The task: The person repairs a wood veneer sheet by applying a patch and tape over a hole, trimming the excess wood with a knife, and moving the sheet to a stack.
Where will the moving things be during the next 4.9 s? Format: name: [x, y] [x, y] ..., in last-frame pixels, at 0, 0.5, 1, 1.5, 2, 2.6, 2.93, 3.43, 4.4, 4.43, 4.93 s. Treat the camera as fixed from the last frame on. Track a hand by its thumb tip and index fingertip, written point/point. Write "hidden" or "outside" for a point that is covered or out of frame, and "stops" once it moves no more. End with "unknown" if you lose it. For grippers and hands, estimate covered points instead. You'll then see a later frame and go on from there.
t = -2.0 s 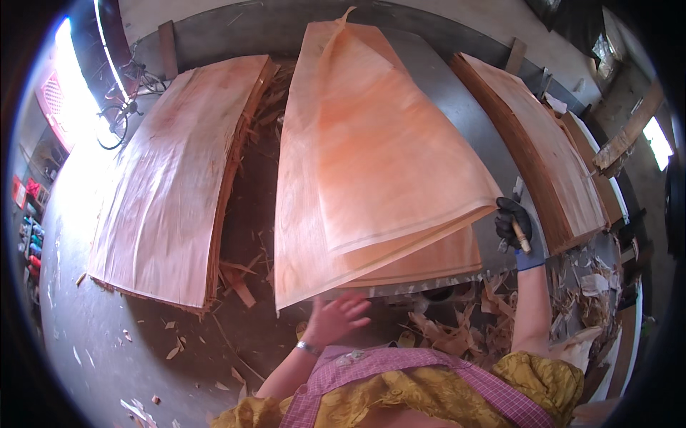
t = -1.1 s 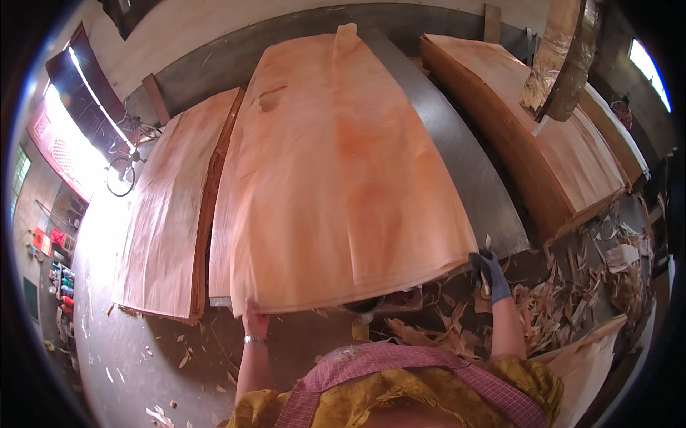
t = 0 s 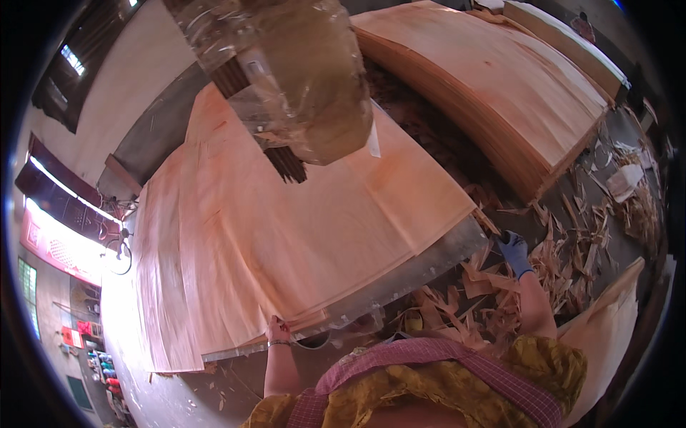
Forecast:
large wood veneer sheet with a hole: [316, 209] [315, 200] [304, 195] [311, 187] [316, 97] stops
long bamboo stick: [485, 220] [484, 229] [481, 218] [430, 143] [503, 150] [538, 92] [507, 67] hidden hidden hidden hidden
curled veneer scrap: hidden hidden hidden hidden [468, 204] [468, 204] [468, 204] [468, 204] [438, 150] [435, 143] [406, 97]
left hand: [269, 315]/[273, 318] [265, 315]/[271, 320] [265, 317]/[273, 318] [308, 308]/[305, 310] [405, 252]/[390, 244] [401, 163]/[390, 155] [387, 145]/[373, 138] [385, 143]/[373, 138] [387, 150]/[375, 143] [388, 149]/[375, 142] [398, 122]/[374, 117]
right hand: [490, 240]/[498, 241] [495, 247]/[502, 244] [492, 235]/[498, 236] [520, 241]/[523, 244] [553, 242]/[556, 250] [567, 143]/[567, 145] [526, 123]/[525, 119] [475, 213]/[473, 215] [449, 131]/[446, 127] [447, 123]/[445, 120] [400, 65]/[395, 66]

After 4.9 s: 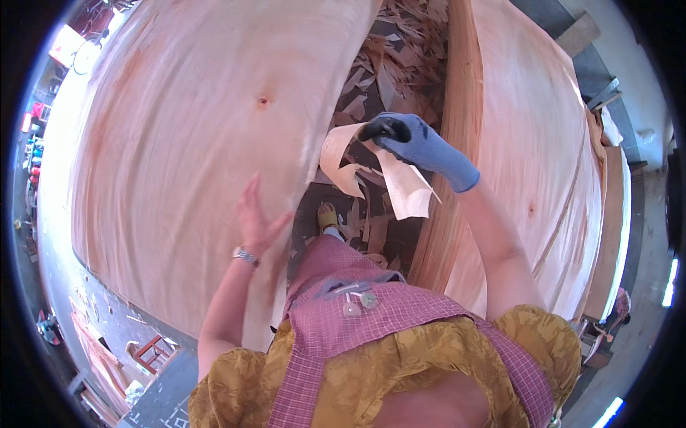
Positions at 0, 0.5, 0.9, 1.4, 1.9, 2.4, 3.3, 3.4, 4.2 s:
small knife: hidden hidden [278, 89] [241, 99] [269, 125] [269, 73] [287, 65] [277, 68] [287, 100]
curled veneer scrap: [370, 160] [289, 74] [272, 145] [264, 138] [273, 138] [274, 133] [274, 132] [273, 131] [273, 140]
left hand: [287, 213]/[260, 178] [230, 62]/[240, 63] [246, 185]/[244, 191] [267, 127]/[252, 130] [257, 131]/[243, 135] [266, 115]/[242, 135] [264, 114]/[235, 136] [266, 114]/[235, 133] [254, 136]/[241, 144]
right hand: [376, 142]/[370, 134] [326, 81]/[320, 51] [294, 82]/[285, 80] [252, 94]/[238, 92] [284, 114]/[275, 116] [275, 64]/[270, 72] [293, 63]/[286, 63] [284, 69]/[278, 67] [289, 88]/[284, 90]

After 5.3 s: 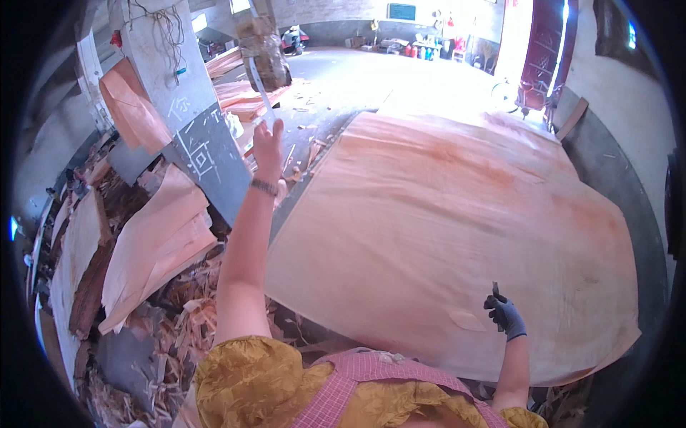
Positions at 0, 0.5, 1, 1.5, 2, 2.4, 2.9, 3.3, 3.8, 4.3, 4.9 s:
small knife: [495, 290] [306, 144] [278, 170] [380, 249] [458, 356] [444, 355] [467, 345] [487, 353] [554, 327] [564, 301] [553, 306]
white tape strip: [264, 102] [288, 163] [288, 231] [366, 284] [446, 336] [436, 334] [458, 334] [463, 369] [537, 351] [555, 324] [552, 313]
left hand: [271, 120]/[265, 120] [289, 180]/[296, 181] [269, 180]/[292, 176] [373, 233]/[383, 234] [447, 301]/[441, 300] [442, 303]/[439, 296] [432, 337]/[448, 322] [466, 348]/[481, 334] [488, 334]/[502, 324] [552, 309]/[562, 300] [548, 286]/[555, 272]
right hand: [487, 295]/[484, 300] [301, 157]/[311, 154] [274, 178]/[277, 178] [367, 255]/[383, 233] [447, 355]/[445, 350] [436, 355]/[431, 356] [468, 350]/[471, 346] [476, 354]/[472, 355] [547, 328]/[544, 329] [559, 302]/[556, 304] [556, 311]/[553, 310]

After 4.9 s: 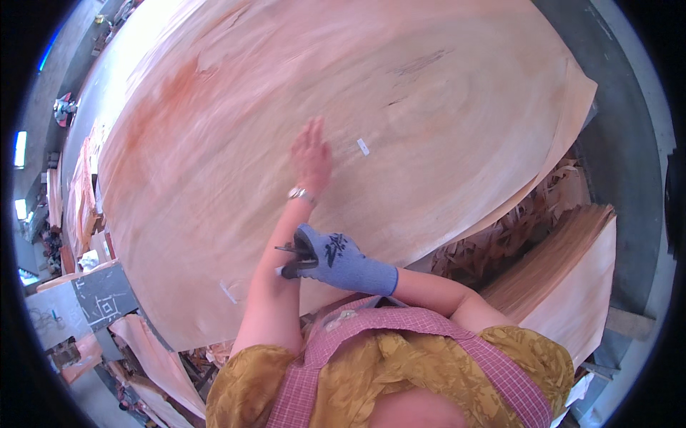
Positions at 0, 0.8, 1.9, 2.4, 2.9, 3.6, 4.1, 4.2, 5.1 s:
large wood veneer sheet with a hole: [316, 150] [331, 156] [318, 187] [328, 182] [338, 192] [318, 206] stops
small knife: [287, 249] [446, 163] [528, 178] [507, 158] [506, 161] [259, 224] [238, 211] [242, 214] [307, 121]
white tape strip: [284, 270] [264, 311] [301, 378] [299, 356] [285, 320] [267, 259] [237, 239] [244, 241] [301, 146]
left hand: [324, 148]/[318, 123] [240, 217]/[219, 208] [280, 281]/[252, 273] [268, 277]/[241, 270] unknown
right hand: [296, 256]/[302, 243] [443, 180]/[448, 154] [523, 175]/[528, 163] [505, 160]/[511, 146] [504, 163]/[511, 148] [270, 238]/[260, 222] [237, 247]/[242, 240] [242, 245]/[251, 241] [296, 142]/[301, 143]

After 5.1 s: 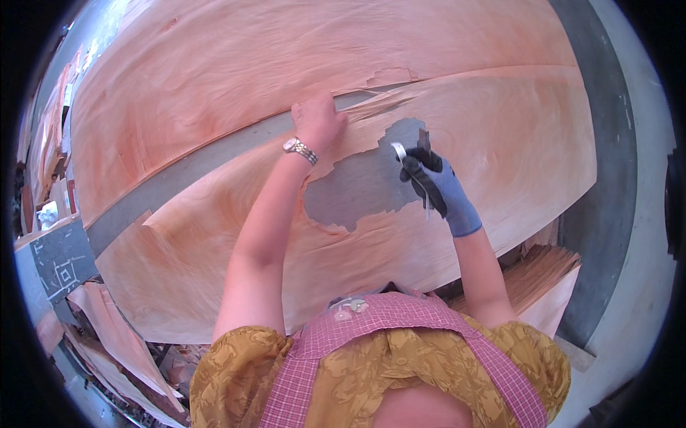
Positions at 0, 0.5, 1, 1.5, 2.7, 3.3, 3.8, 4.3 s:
small knife: [423, 141] [408, 111] [408, 113] [408, 113] [432, 230] [431, 261] [428, 254] [427, 244]
white tape strip: [407, 166] [398, 133] [399, 136] [411, 157] [420, 257] [416, 283] [412, 278] [412, 268]
left hand: [342, 114]/[331, 107] [362, 121]/[380, 107] [372, 115]/[381, 106] [378, 125]/[388, 108] [364, 121]/[356, 100] [375, 98]/[367, 98] [382, 106]/[377, 95] [377, 115]/[375, 104]
right hand: [406, 161]/[402, 160] [394, 124]/[392, 128] [394, 126]/[391, 129] [395, 127]/[392, 126] [422, 246]/[413, 245] [417, 275]/[408, 273] [415, 268]/[406, 265] [414, 256]/[406, 256]

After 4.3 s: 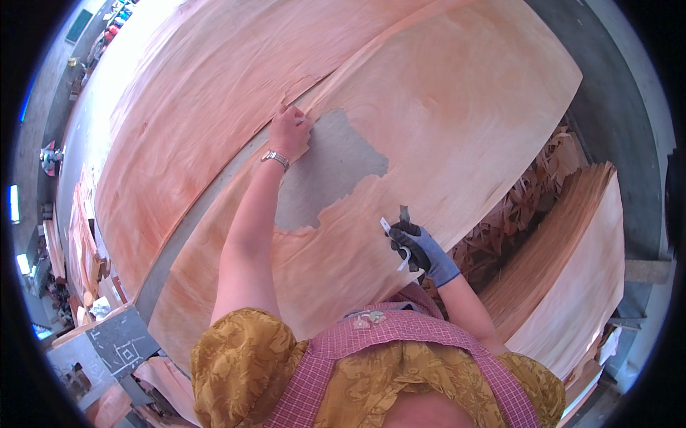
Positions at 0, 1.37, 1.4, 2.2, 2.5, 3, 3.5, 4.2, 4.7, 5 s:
small knife: [404, 215] [405, 213] [405, 214] [434, 261] [478, 254] [454, 289] [452, 278] [470, 286] [375, 312] [328, 350]
white tape strip: [399, 244] [401, 243] [401, 243] [412, 276] [426, 261] [465, 253] [457, 254] [348, 368] [377, 425] [407, 418]
left hand: [306, 124]/[300, 116] [304, 120]/[300, 119] [304, 119]/[300, 119] [449, 168]/[450, 143] [490, 180]/[494, 155] [483, 182]/[491, 153] [483, 184]/[489, 155] [409, 301]/[404, 280] [324, 392]/[313, 391] [347, 405]/[340, 405]
right hand: [393, 231]/[390, 235] [395, 230]/[389, 234] [396, 229]/[389, 234] [429, 275]/[422, 270] [468, 263]/[469, 258] [452, 287]/[449, 289] [451, 281]/[448, 283] [463, 290]/[461, 291] [379, 322]/[381, 319] [336, 355]/[338, 352]

